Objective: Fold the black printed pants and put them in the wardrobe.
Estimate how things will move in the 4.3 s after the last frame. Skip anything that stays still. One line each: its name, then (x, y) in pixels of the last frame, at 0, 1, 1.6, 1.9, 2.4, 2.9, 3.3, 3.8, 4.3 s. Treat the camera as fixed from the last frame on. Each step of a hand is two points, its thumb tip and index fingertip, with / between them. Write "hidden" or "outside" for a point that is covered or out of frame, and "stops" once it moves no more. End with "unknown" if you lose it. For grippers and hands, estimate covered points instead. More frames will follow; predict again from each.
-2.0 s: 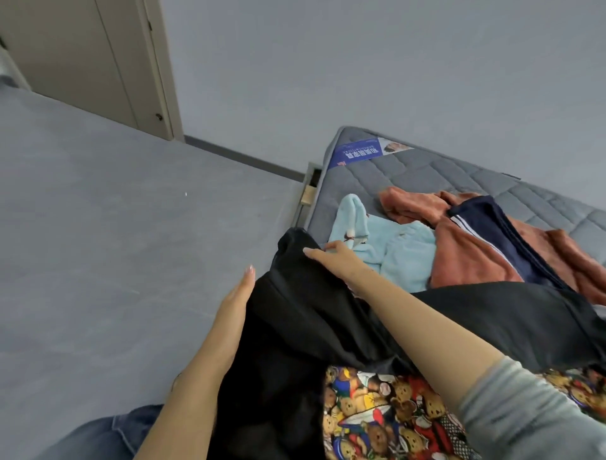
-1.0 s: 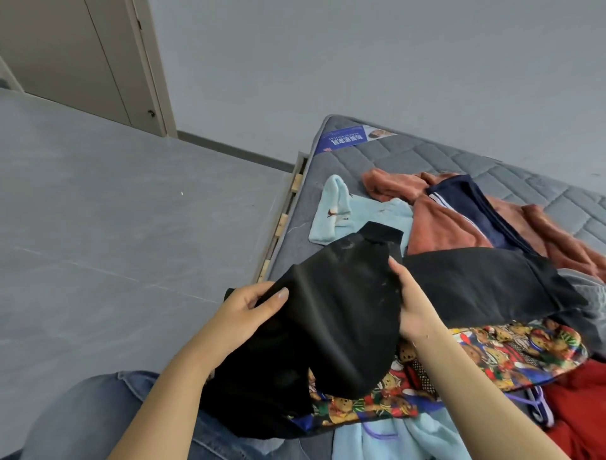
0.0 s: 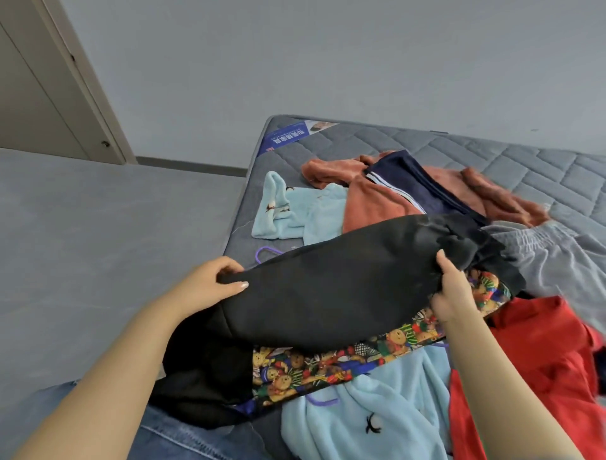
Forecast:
black sweatshirt with bear print: (336, 304) (314, 305) (300, 311) (304, 314) (332, 302) (342, 294) (334, 295) (326, 295) (324, 294)
left hand: (246, 285)/(245, 278) (167, 292)/(178, 311) (169, 305)/(165, 315) (155, 300)/(153, 303) (220, 326)/(217, 297) (341, 287)/(340, 254) (357, 310)/(359, 277) (355, 310)/(359, 277) (352, 311)/(355, 279)
right hand: (437, 248)/(436, 242) (316, 267)/(323, 242) (242, 285)/(267, 279) (250, 259)/(264, 264) (284, 290)/(288, 259) (412, 282)/(407, 270) (469, 288)/(485, 299) (482, 272)/(463, 295) (443, 257)/(438, 261)

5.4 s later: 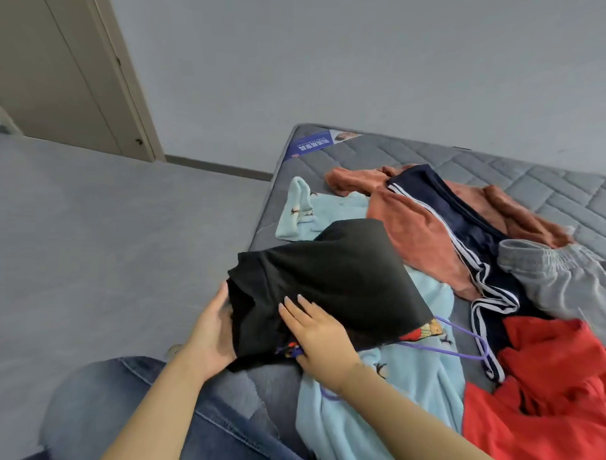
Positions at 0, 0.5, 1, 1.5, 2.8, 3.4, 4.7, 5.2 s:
black sweatshirt with bear print: (327, 285) (314, 294) (315, 297) (321, 287) (279, 306) (179, 215) outside hidden
left hand: (232, 277)/(267, 293) (263, 281)/(257, 275) (249, 308)/(223, 312) (272, 299)/(275, 295) (237, 273)/(237, 290) (115, 190)/(140, 202) outside unknown
right hand: (299, 344)/(280, 298) (329, 253)/(339, 220) (324, 279)/(328, 251) (293, 343)/(297, 296) (302, 260)/(303, 263) (214, 174)/(223, 192) outside unknown

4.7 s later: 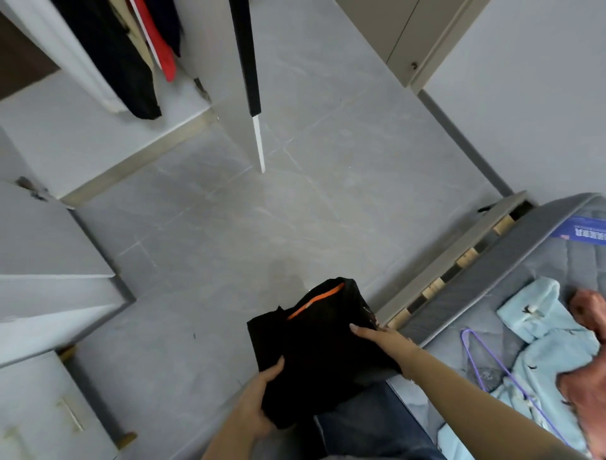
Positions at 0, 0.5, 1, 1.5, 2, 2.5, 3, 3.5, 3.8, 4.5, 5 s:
black sweatshirt with bear print: (317, 351) (187, 202) hidden hidden hidden hidden hidden hidden hidden hidden hidden
left hand: (295, 365)/(303, 380) (131, 239)/(148, 230) unknown
right hand: (347, 331)/(359, 337) (244, 147)/(246, 162) unknown

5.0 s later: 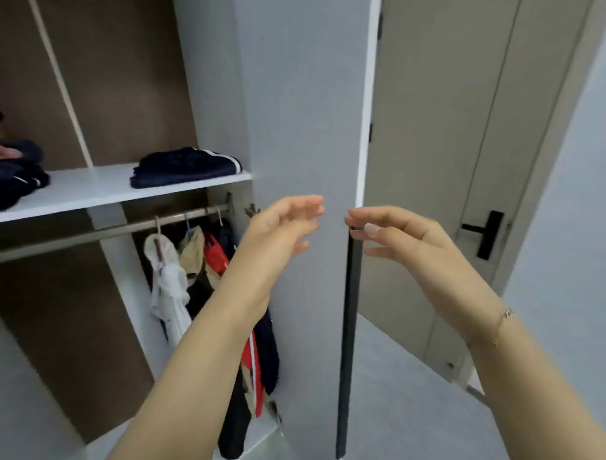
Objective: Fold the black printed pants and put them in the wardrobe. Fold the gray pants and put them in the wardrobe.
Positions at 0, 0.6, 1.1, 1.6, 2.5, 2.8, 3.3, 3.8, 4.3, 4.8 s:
left hand: (313, 221)/(326, 196) outside outside unknown
right hand: (370, 230)/(350, 217) outside unknown

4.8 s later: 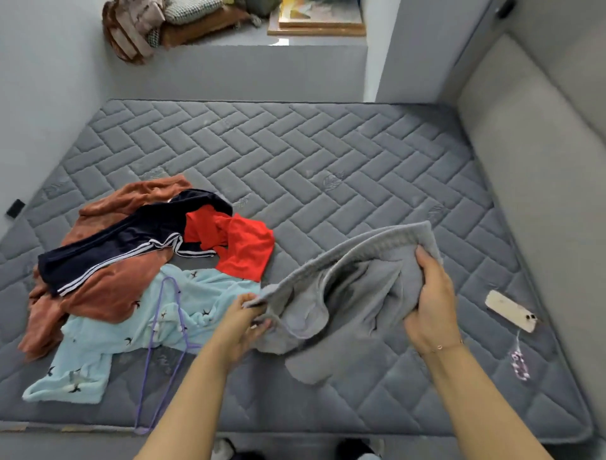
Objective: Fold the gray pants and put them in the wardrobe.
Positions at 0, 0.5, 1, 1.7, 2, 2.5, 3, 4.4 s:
gray shorts: (346, 294) (460, 226) (371, 282) (370, 291) (383, 327) (376, 290) (355, 280) (376, 310)
left hand: (264, 311)/(261, 301) (380, 174)/(405, 170) (299, 302)/(306, 294) (323, 348)/(318, 350) (336, 407)/(329, 413) (318, 333)/(317, 330) (315, 326)/(301, 335) (397, 314)/(389, 298)
right hand: (415, 249)/(397, 244) (573, 246)/(576, 267) (347, 355)/(343, 347) (431, 334)/(432, 342) (465, 391)/(472, 408) (431, 277)/(436, 277) (395, 265)/(392, 260) (434, 322)/(430, 319)

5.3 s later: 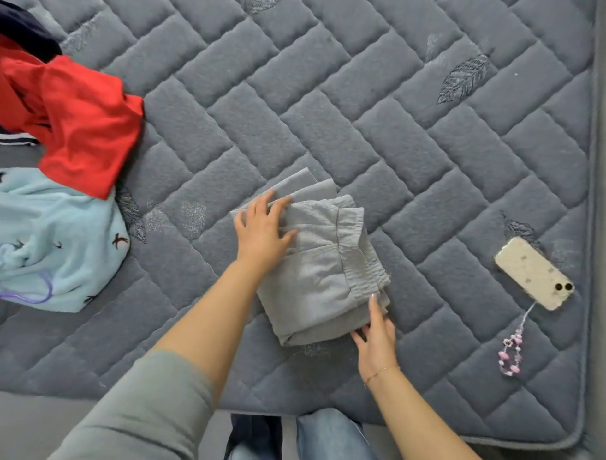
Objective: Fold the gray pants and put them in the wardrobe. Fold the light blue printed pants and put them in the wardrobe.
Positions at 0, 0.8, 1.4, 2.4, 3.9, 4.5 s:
gray shorts: (314, 261) (290, 260) (293, 250) stops
light blue printed fleece pants: (57, 242) (57, 242) (57, 242) (6, 239) (83, 280) (121, 276)
purple clothes hanger: (21, 294) (21, 294) (21, 294) (10, 277) (54, 203) (132, 168)
left hand: (294, 230)/(288, 200) (250, 279)/(222, 282) (215, 286)/(209, 277) outside (23, 213)/(38, 220) (149, 313)/(146, 272)
right hand: (368, 297)/(368, 300) (347, 231)/(359, 218) (274, 271)/(270, 253) (43, 231)/(107, 231) (233, 345)/(226, 346) (254, 373)/(275, 332)

